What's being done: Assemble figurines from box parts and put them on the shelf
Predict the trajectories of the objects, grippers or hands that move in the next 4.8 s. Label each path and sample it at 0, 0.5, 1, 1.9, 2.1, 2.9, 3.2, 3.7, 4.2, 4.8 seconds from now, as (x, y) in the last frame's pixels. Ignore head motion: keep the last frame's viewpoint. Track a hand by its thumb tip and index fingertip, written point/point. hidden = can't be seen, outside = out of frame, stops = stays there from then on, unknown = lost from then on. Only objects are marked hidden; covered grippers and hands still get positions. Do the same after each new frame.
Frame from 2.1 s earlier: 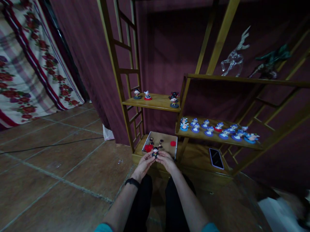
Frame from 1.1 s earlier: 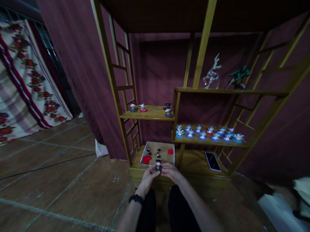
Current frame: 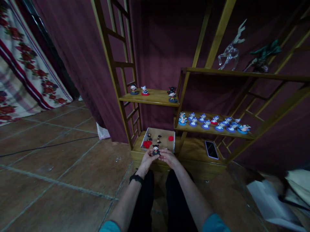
black-haired figurine on dark base: (156, 150) (157, 152) (157, 152) (157, 151) (157, 152) (155, 151) (156, 150) (163, 153) (160, 155) (160, 154)
left hand: (158, 156)/(156, 151) (161, 159)/(157, 149) (160, 158)/(157, 149) (160, 157)/(157, 151) (160, 158)/(158, 152) (159, 157)/(154, 151) (160, 156)/(157, 153) (165, 161)/(162, 154) stops
right hand: (160, 153)/(159, 151) (160, 154)/(160, 151) (160, 155)/(160, 151) (160, 154)/(159, 152) (160, 155)/(159, 153) (169, 160)/(168, 157) (172, 158)/(171, 155) (166, 157)/(165, 156) stops

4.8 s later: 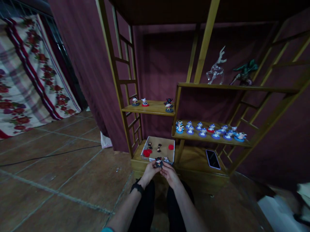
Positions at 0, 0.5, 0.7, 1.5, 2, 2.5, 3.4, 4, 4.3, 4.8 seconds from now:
black-haired figurine on dark base: (158, 162) (160, 164) (160, 165) (165, 163) (168, 164) (168, 166) (167, 167) (163, 163) (163, 161) (162, 160)

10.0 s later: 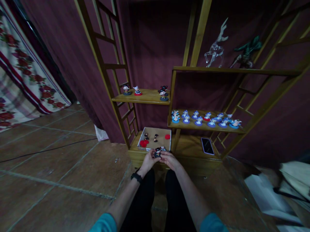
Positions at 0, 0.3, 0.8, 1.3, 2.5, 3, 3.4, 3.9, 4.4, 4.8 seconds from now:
black-haired figurine on dark base: (157, 152) (158, 152) (157, 152) (155, 153) hidden (120, 91) stops
right hand: (161, 156)/(160, 153) (161, 156)/(160, 152) (161, 157)/(161, 152) (161, 156)/(160, 153) (164, 155)/(162, 152) (165, 154)/(163, 152) (165, 154)/(164, 152) (166, 153)/(165, 153) (161, 142)/(159, 141) (160, 149)/(161, 148)

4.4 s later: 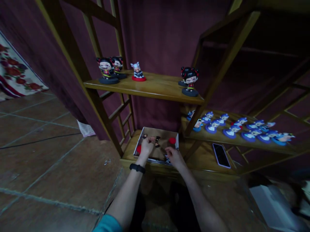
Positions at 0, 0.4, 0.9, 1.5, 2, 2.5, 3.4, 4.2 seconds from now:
small white-haired figurine: (167, 157) (165, 157) (164, 152) (167, 141) stops
round red base: hidden hidden (144, 148) hidden hidden (163, 142) stops
left hand: (156, 140)/(156, 139) (153, 137)/(152, 136) (143, 136)/(142, 133) (147, 146)/(149, 144) (148, 146)/(150, 142) (163, 145)/(164, 141) (161, 139)/(160, 140) (162, 140)/(161, 141)
right hand: (168, 152)/(165, 150) (165, 159)/(165, 157) (163, 153)/(165, 152) (167, 142)/(167, 142) (167, 143)/(167, 141) (169, 139)/(169, 137) (166, 140)/(168, 138) (166, 140)/(167, 137)

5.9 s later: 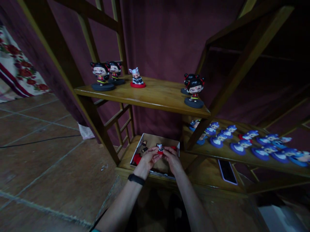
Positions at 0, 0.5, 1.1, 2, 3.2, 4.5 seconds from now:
round red base: (160, 153) (160, 153) (160, 152) (161, 144) (161, 151) (161, 150)

